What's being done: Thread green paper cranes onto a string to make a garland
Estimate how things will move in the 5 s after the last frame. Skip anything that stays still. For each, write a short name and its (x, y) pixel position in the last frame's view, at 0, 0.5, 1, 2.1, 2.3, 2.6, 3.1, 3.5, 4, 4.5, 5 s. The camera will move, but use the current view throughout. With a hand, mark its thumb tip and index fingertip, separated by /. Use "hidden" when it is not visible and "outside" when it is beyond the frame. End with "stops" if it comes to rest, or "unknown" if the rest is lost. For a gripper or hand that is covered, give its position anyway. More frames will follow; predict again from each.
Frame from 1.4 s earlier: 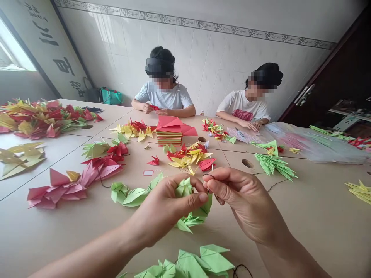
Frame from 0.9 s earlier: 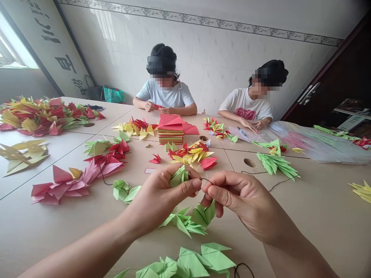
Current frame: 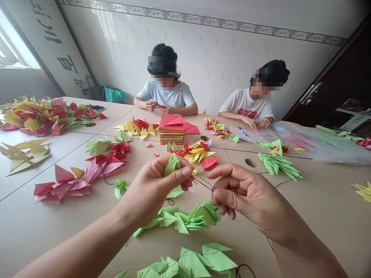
green paper crane: (173, 167) (179, 176) (174, 172) (178, 174) (178, 173) (179, 176) (178, 175) (175, 173) (174, 172) (181, 180) (182, 183)
garland of green paper cranes on black string: (183, 219) (183, 216) (182, 218) (187, 216) (188, 216) (189, 215) (189, 213) (188, 215) (190, 214) (196, 209) (200, 210)
metal needle: (187, 168) (194, 175) hidden (189, 173) (189, 171) (192, 174) (196, 173) (195, 173) (195, 172) (198, 179) (203, 189)
left hand: (194, 167)/(191, 175) (200, 182)/(196, 187) (191, 175)/(185, 189) (197, 176)/(185, 189) (197, 176)/(186, 187) (196, 177)/(187, 189) (202, 176)/(198, 185) (200, 174)/(194, 182) (198, 173)/(191, 181) (205, 184)/(197, 192) (209, 188)/(202, 196)
right hand: (209, 188)/(207, 181) (216, 181)/(221, 196) (213, 195)/(223, 208) (220, 183)/(228, 196) (212, 199)/(222, 212) (214, 191)/(221, 204) (214, 184)/(221, 199) (206, 194)/(209, 188) (208, 202)/(204, 196) (208, 213)/(217, 210) (208, 218)/(222, 216)

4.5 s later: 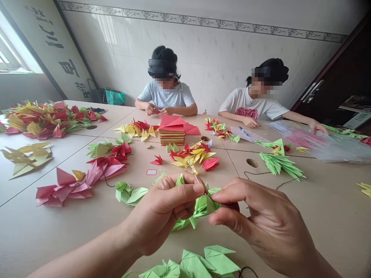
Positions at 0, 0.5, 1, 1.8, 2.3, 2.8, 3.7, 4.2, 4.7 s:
green paper crane: (180, 181) (182, 185) (184, 185) (178, 188) (183, 191) (184, 188) (201, 205) (204, 204) (203, 208)
garland of green paper cranes on black string: (196, 212) (200, 212) (200, 212) (200, 222) (196, 221) (198, 217) (215, 249) (225, 249) (225, 250)
metal needle: (198, 181) (203, 191) (204, 190) (204, 190) (205, 199) (209, 197) (224, 210) (229, 219) (227, 214)
left hand: (205, 186)/(197, 193) (209, 190)/(202, 198) (211, 189)/(203, 197) (209, 187)/(207, 197) (210, 196)/(206, 206) (207, 191)/(202, 205) (229, 214)/(214, 227) (229, 216)/(222, 225) (231, 219)/(221, 229)
right hand: (209, 216)/(218, 212) (209, 220)/(223, 218) (208, 214)/(222, 217) (216, 201)/(230, 222) (213, 196)/(216, 202) (211, 195)/(215, 206) (219, 191)/(224, 195) (230, 182)/(232, 187) (229, 176)/(235, 181)

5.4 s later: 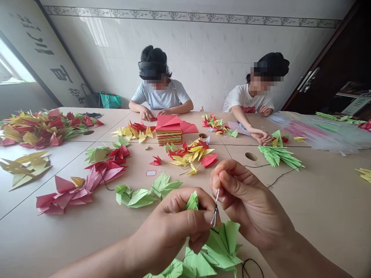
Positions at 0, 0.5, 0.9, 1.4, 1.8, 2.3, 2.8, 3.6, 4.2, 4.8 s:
green paper crane: (193, 203) (190, 198) (190, 194) (193, 194) (195, 196) (194, 197) (195, 199) (194, 208) (190, 206) (191, 208)
garland of green paper cranes on black string: (218, 247) (216, 236) (217, 237) (221, 240) (219, 244) (220, 244) (220, 248) (216, 258) (213, 246) (213, 245)
metal needle: (216, 207) (213, 202) (213, 203) (212, 206) (215, 206) (216, 207) (217, 212) (225, 215) (223, 204) (225, 202)
left hand: (221, 214)/(212, 221) (215, 202)/(212, 210) (214, 199)/(215, 206) (214, 199)/(216, 214) (213, 199)/(219, 217) (213, 209)/(218, 217) (219, 209)/(216, 222) (227, 222)/(216, 230) (217, 211)/(210, 224) (218, 211)/(212, 226)
right hand: (219, 174)/(224, 175) (218, 167)/(220, 179) (217, 169)/(220, 177) (219, 172)/(221, 178) (223, 171)/(222, 176) (222, 173)/(223, 179) (222, 174)/(225, 182) (234, 175)/(238, 179) (232, 167)/(239, 177) (231, 162)/(241, 172)

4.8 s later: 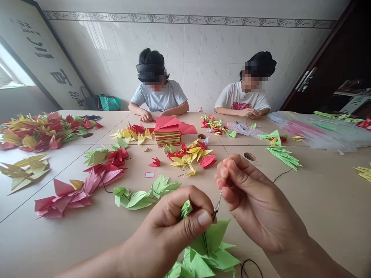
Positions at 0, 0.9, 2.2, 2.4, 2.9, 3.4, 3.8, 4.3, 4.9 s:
green paper crane: (186, 209) (181, 186) (188, 187) (190, 190) (189, 191) (200, 190) (204, 194) (209, 193) (210, 182)
garland of green paper cranes on black string: (207, 246) (191, 224) (191, 224) (191, 224) (187, 226) (186, 224) (193, 222) (186, 221) (198, 220)
metal needle: (219, 203) (239, 154) hidden hidden hidden hidden hidden hidden (218, 154)
left hand: (212, 212)/(207, 227) (182, 170)/(198, 173) (187, 174)/(205, 167) (186, 172)/(210, 171) (185, 172)/(203, 173) (183, 171)/(210, 176) (186, 197)/(196, 181) (202, 209)/(204, 193) (190, 206)/(197, 203)
right hand: (225, 163)/(235, 172) (233, 161)/(226, 163) (197, 189)/(195, 190) (200, 186)/(199, 191) (204, 200)/(196, 207) (209, 192)/(215, 198) (214, 190)/(218, 194) (215, 183)/(220, 189) (220, 177)/(224, 181)

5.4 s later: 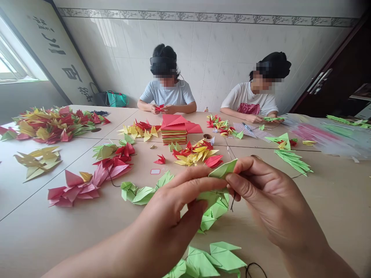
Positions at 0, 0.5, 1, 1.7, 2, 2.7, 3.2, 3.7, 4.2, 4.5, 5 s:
green paper crane: (217, 178) (200, 169) (199, 168) (203, 161) (213, 194) (205, 184) (199, 171) (206, 173) (206, 173) (210, 176) (204, 176)
garland of green paper cranes on black string: (210, 215) (202, 220) (206, 240) (212, 244) (202, 255) (197, 250) (199, 244) (208, 243) (211, 240) stops
metal needle: (231, 153) (221, 171) (210, 193) (210, 194) (209, 196) (208, 201) (207, 204) hidden hidden hidden hidden
left hand: (202, 201)/(237, 188) (196, 187)/(208, 157) (191, 184)/(207, 155) (185, 188)/(209, 167) (200, 213)/(216, 212) (198, 203)/(211, 194) (185, 193)/(209, 179) (193, 197)/(217, 182) (196, 198)/(219, 180) (200, 199)/(225, 184) (199, 201)/(224, 182)
right hand: (225, 175)/(229, 180) (225, 198)/(214, 185) (218, 227)/(209, 223) (216, 215)/(218, 214) (205, 222)/(208, 220) (199, 211)/(202, 224) (202, 220)/(193, 200) (204, 198)/(208, 204) (209, 189)/(215, 195) (213, 188)/(223, 201) (217, 196)/(211, 198)

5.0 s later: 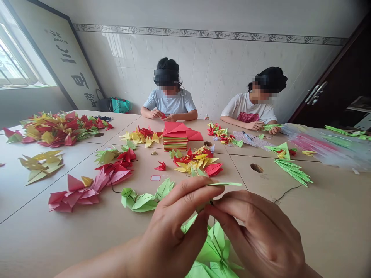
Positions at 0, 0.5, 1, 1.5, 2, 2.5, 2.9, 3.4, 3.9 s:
green paper crane: (206, 185) (205, 188) (211, 190) (205, 183) (213, 192) (235, 223) (237, 212) (239, 223) (225, 212)
garland of green paper cranes on black string: (213, 250) (210, 251) (211, 252) (209, 251) (208, 253) (225, 267) (221, 262) (230, 268) (227, 263)
metal needle: hidden hidden hidden hidden hidden (223, 192) (226, 192) (232, 191) (286, 158)
left hand: (201, 209)/(225, 192) (199, 204)/(225, 193) (201, 208)/(224, 199) (198, 205)/(218, 190) (204, 210)/(226, 201) (228, 248)/(254, 255) (223, 228)/(255, 233) (228, 244)/(264, 254) (213, 224)/(243, 233)
right hand: (218, 205)/(213, 206) (217, 209)/(214, 212) (215, 203)/(227, 224) (212, 204)/(210, 208) (212, 203)/(227, 202) (219, 180)/(216, 191) (222, 176)/(226, 187) (235, 163)/(234, 170) (282, 145)/(289, 149)

